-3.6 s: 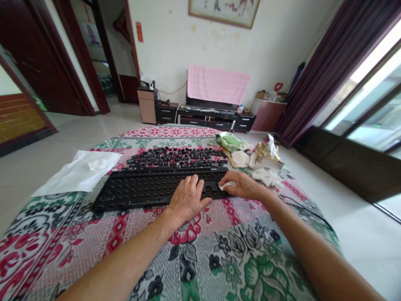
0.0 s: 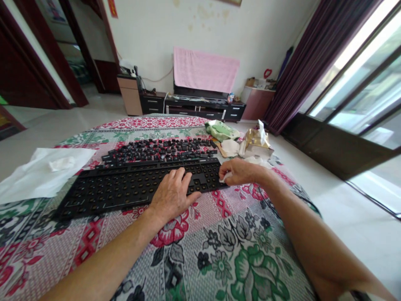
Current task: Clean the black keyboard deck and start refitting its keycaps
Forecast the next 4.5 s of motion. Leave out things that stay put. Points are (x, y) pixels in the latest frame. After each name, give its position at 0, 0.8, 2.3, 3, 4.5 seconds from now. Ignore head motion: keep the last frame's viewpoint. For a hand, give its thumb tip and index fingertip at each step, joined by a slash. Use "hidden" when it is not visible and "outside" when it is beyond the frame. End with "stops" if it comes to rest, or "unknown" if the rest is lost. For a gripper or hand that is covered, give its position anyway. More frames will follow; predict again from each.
small white cleaning wipe: (224, 177) (228, 179) (215, 182) (228, 179) (228, 176)
right hand: (230, 182)/(224, 183) (235, 183)/(228, 186) (219, 185)/(211, 186) (232, 183)/(227, 187) (230, 179)/(224, 182)

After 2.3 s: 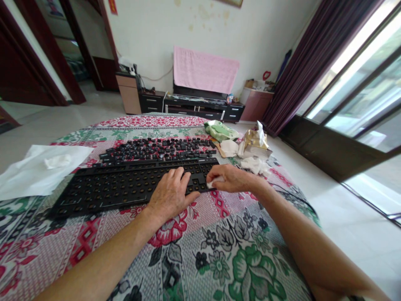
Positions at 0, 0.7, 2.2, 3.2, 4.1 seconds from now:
small white cleaning wipe: (214, 181) (227, 179) (227, 176) (223, 170) (213, 175)
left hand: (198, 193)/(191, 176) (198, 192)/(191, 176) (198, 193)/(190, 176) (199, 193)/(191, 175) (190, 194)/(185, 180)
right hand: (218, 184)/(210, 186) (231, 183)/(226, 187) (229, 179)/(223, 182) (224, 172)/(218, 173) (216, 175)/(211, 175)

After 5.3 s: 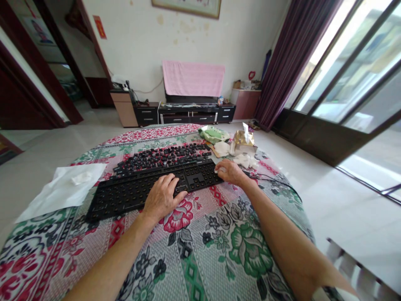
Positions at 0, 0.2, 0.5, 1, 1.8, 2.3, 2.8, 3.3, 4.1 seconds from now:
small white cleaning wipe: (219, 170) (221, 172) (222, 163) (216, 163) (220, 169) (223, 173) (207, 175) (215, 172) (224, 165)
right hand: (221, 173)/(216, 172) (223, 172)/(220, 174) (223, 164)/(218, 161) (217, 164)/(212, 164) (223, 171)/(218, 172) (226, 174)/(222, 177) (211, 175)/(204, 177) (218, 173)/(212, 176) (225, 168)/(220, 168)

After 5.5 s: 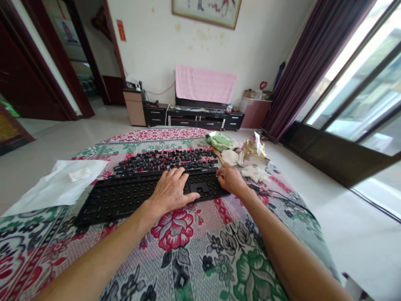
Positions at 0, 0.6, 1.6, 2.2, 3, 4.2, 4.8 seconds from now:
small white cleaning wipe: (220, 176) (219, 176) (222, 168) (212, 176) (208, 173) (218, 173) (221, 173)
left hand: (197, 195)/(188, 179) (197, 206)/(189, 176) stops
right hand: (221, 177)/(216, 176) (220, 177)/(216, 177) (222, 169)/(217, 170) (213, 176)/(208, 178) (211, 173)/(204, 173) (219, 174)/(216, 175) (221, 174)/(218, 177)

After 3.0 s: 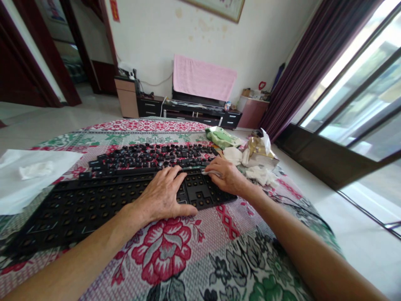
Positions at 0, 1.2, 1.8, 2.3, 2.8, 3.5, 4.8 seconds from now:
small white cleaning wipe: (210, 173) (221, 174) (224, 174) (224, 174) (213, 173) (214, 182) (212, 181)
right hand: (213, 173)/(205, 174) (223, 174)/(218, 176) (225, 175)/(221, 178) (226, 173)/(221, 176) (217, 175)/(209, 173) (214, 183)/(206, 184) (215, 183)/(208, 184)

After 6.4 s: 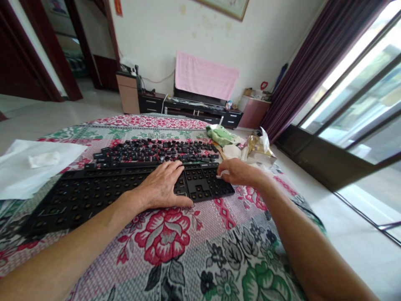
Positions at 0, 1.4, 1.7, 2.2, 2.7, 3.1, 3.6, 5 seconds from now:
small white cleaning wipe: (222, 174) (226, 179) (225, 179) (226, 178) (226, 180) (228, 177) (223, 185) (203, 174)
left hand: (190, 204)/(186, 169) (189, 202)/(184, 169) (189, 202)/(184, 169) (189, 202)/(184, 169) (178, 203)/(173, 176) stops
right hand: (227, 176)/(219, 177) (231, 183)/(223, 181) (229, 183)/(222, 181) (229, 184)/(222, 180) (227, 184)/(222, 179) (233, 181)/(225, 178) (228, 189)/(219, 188) (206, 176)/(200, 175)

